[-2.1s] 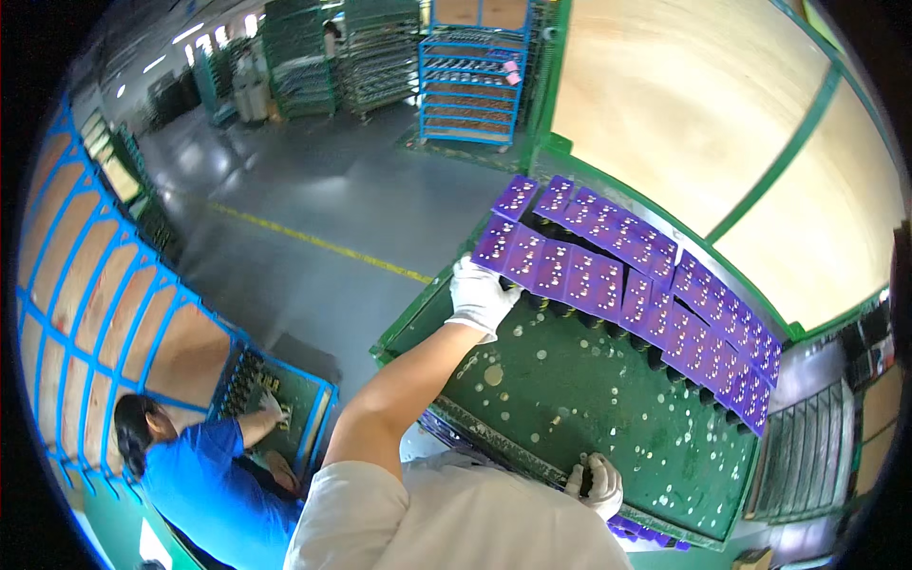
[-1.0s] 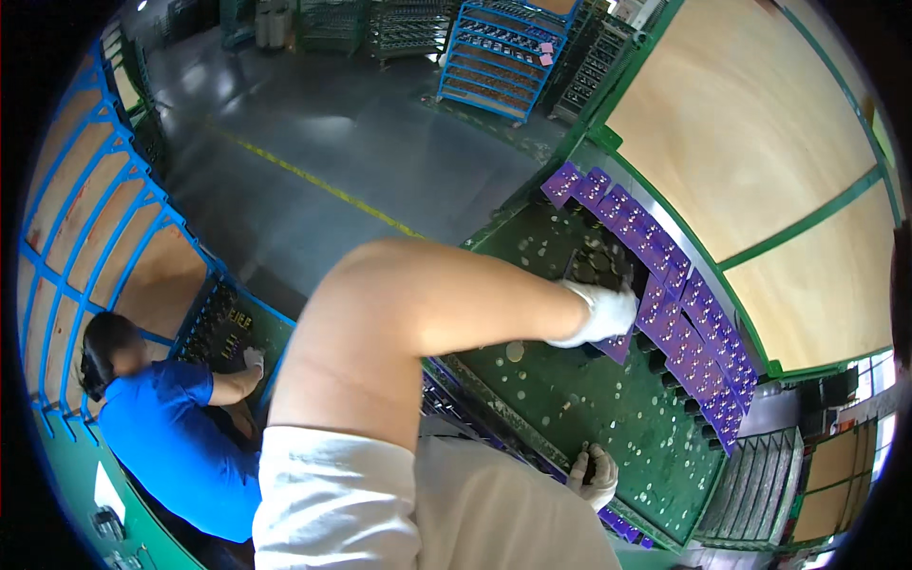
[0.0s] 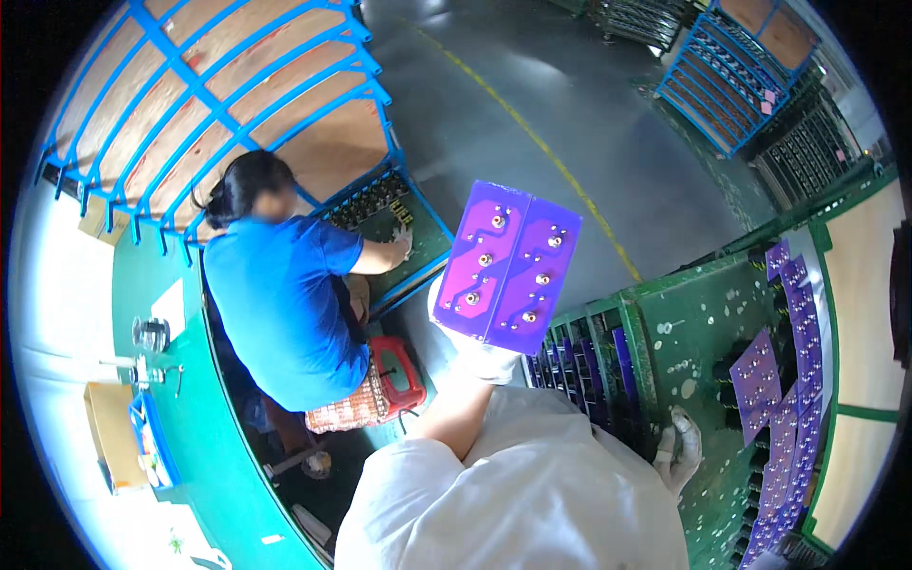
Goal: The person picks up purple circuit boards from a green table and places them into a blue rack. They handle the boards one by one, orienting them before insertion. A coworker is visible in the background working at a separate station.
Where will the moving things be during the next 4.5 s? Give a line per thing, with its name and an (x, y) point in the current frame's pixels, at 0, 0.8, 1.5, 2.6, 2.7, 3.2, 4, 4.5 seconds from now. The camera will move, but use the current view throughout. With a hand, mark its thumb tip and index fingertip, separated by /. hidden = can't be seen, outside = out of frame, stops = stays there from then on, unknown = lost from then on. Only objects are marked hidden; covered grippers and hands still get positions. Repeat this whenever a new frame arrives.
pair of purple circuit boards: (507, 266) (479, 228) (445, 230) (459, 231) (456, 235) (410, 264) (369, 260) hidden
left hand: (444, 282)/(477, 246) (452, 239)/(467, 218) (430, 247)/(424, 214) (442, 247)/(443, 240) (442, 249)/(444, 245) (418, 267)/(404, 274) (380, 256)/(362, 263) (620, 274)/(635, 259)
right hand: (671, 434)/(677, 418) (655, 406)/(670, 391) (661, 401)/(672, 388) (665, 402)/(674, 389) (666, 400)/(676, 388) (672, 399)/(679, 389) (673, 398)/(681, 387) (654, 431)/(674, 420)

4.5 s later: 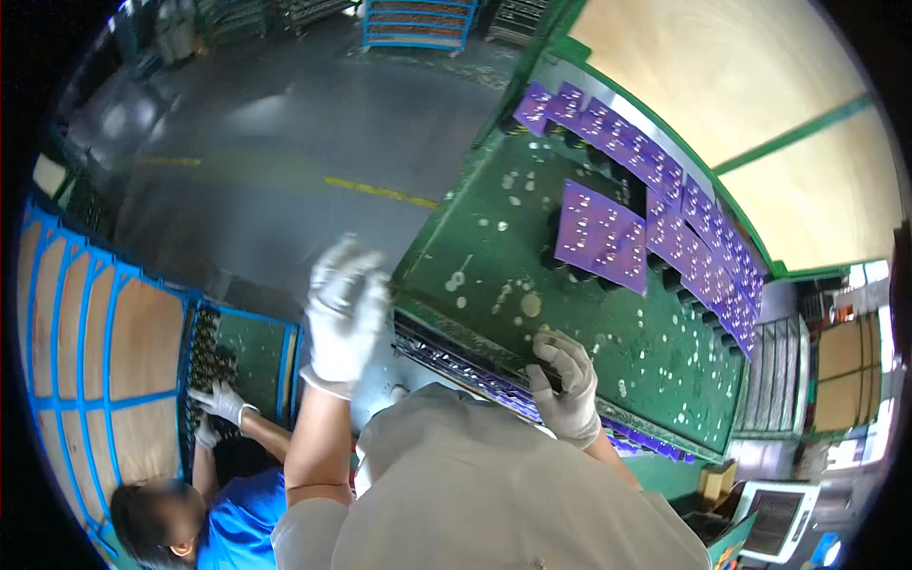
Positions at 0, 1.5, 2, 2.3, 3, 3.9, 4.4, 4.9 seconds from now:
three purple circuit boards: (603, 237) (613, 313) (639, 335) (637, 340) (633, 344) (625, 336) (616, 335) (618, 331)
left hand: (375, 285)/(375, 261) (602, 333)/(581, 300) (611, 374)/(618, 342) (610, 379)/(624, 356) (606, 379)/(617, 357) (594, 371)/(602, 337) (579, 372)/(573, 333) (582, 369)/(577, 325)
right hand: (535, 370)/(542, 350) (609, 371)/(614, 335) (645, 367)/(630, 341) (645, 372)/(631, 346) (644, 369)/(631, 345) (650, 373)/(619, 338) (659, 383)/(622, 335) (654, 388)/(623, 335)

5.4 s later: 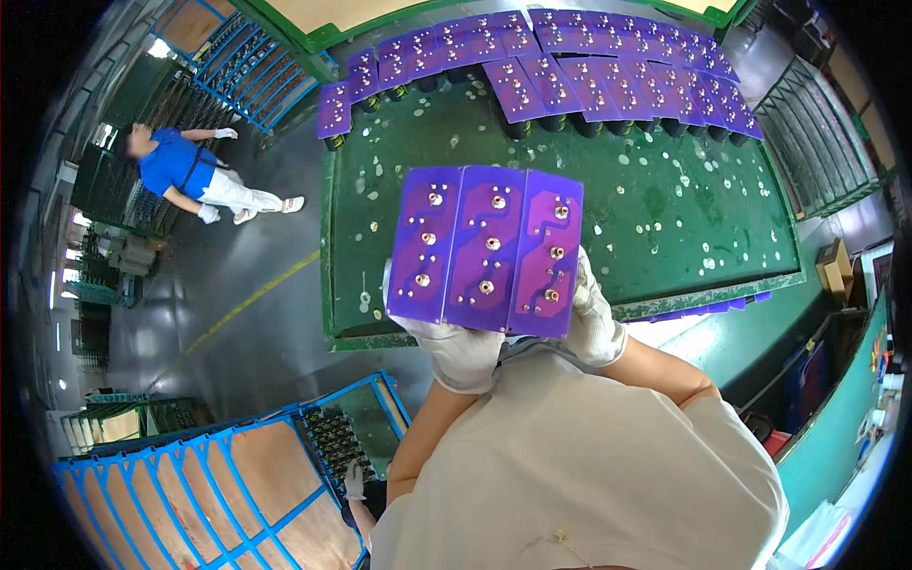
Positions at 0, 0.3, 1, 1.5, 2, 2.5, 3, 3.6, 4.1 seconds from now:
three purple circuit boards: (487, 249) (462, 247) (276, 401) (323, 454) (331, 472) hidden hidden hidden hidden
pair of purple circuit boards: (532, 87) (532, 87) (532, 87) (532, 87) (532, 87) (532, 87) (532, 87) (534, 85) (525, 105)
left hand: (509, 289)/(449, 254) (447, 287)/(436, 255) (293, 445)/(280, 418) (339, 455)/(332, 457) (337, 482)/(333, 472) (312, 486)/(323, 486) (365, 292)/(363, 266) (553, 121)/(495, 101) (525, 137)/(493, 113)
right hand: (568, 283)/(541, 238) (521, 317)/(508, 239) (530, 293)/(507, 266) (530, 293)/(512, 269) (519, 319)/(497, 299) (493, 334)/(477, 315) (561, 306)/(558, 280) (686, 273)/(694, 247) (691, 281)/(691, 264)

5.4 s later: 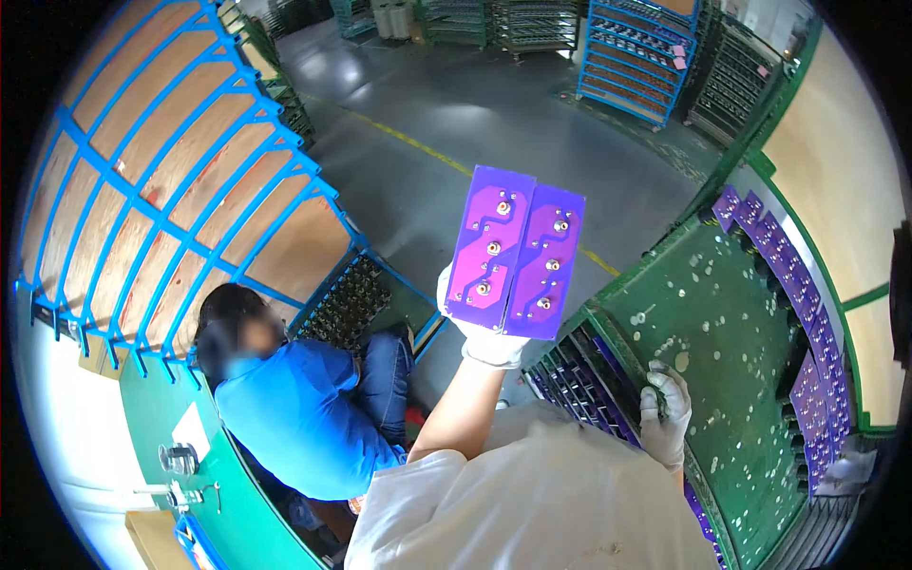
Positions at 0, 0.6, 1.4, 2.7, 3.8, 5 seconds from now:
pair of purple circuit boards: (516, 254) (448, 231) (432, 223) (385, 268) (416, 308) (427, 317)
left hand: (468, 271)/(493, 239) (405, 253)/(430, 218) (394, 244)/(418, 212) (374, 279)/(379, 274) (403, 313)/(406, 314) (453, 293)/(452, 296)
right hand: (648, 394)/(652, 378) (637, 364)/(638, 350) (634, 367)/(635, 353) (697, 416)/(702, 405) (744, 464)/(762, 457) (778, 407)/(801, 409)

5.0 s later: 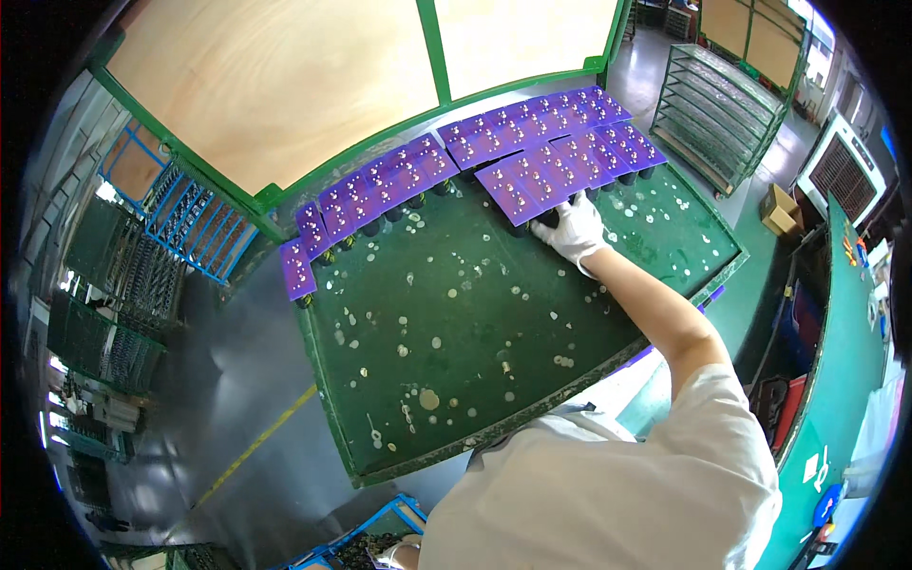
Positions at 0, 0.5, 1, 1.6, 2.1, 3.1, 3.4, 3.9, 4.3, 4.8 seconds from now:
three purple circuit boards: (539, 180) (516, 200) (481, 340) (447, 329) (442, 325) (440, 326) (439, 322) (445, 315) (449, 324) (410, 380)
left hand: (365, 519)/(369, 515) (364, 535)/(367, 530) (377, 562)/(378, 556) (374, 556)/(374, 549) (371, 556)/(372, 550) outside (326, 533)/(319, 520) (467, 361)/(438, 339) (474, 367)/(459, 339) (413, 405)/(412, 364)
right hand: (535, 222)/(547, 184) (511, 225)/(524, 196) (533, 365)/(521, 327) (505, 369)/(494, 331) (500, 371)/(485, 330) (498, 368)/(485, 324) (496, 361)/(481, 320) (481, 356)/(475, 309) (481, 358)/(472, 316) (459, 417)/(444, 346)

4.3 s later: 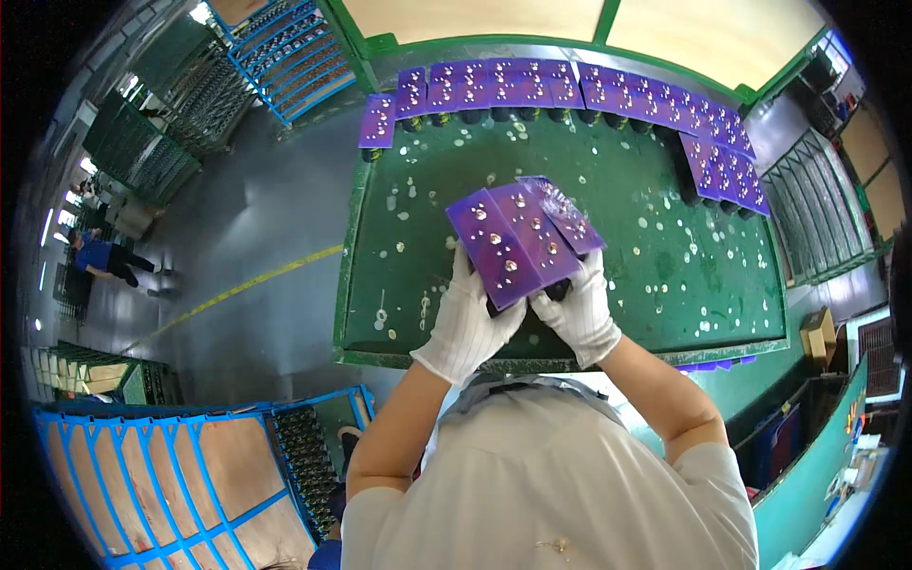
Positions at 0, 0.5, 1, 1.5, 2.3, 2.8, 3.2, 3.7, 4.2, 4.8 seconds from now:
three purple circuit boards: (527, 235) (487, 257) (467, 291) (423, 302) (384, 322) (386, 327) (377, 333) (330, 357) (296, 384) (282, 404)
left hand: (516, 295)/(517, 259) (443, 301)/(459, 260) (401, 303)/(434, 267) unknown
right hand: (527, 289)/(540, 243) (481, 336)/(506, 256) (477, 358)/(464, 315) (465, 359)/(445, 336) (463, 359)/(452, 322) (455, 358)/(436, 277) (472, 339)/(441, 292) (473, 335)/(449, 318) (468, 336)/(445, 324) (475, 318)/(455, 304)

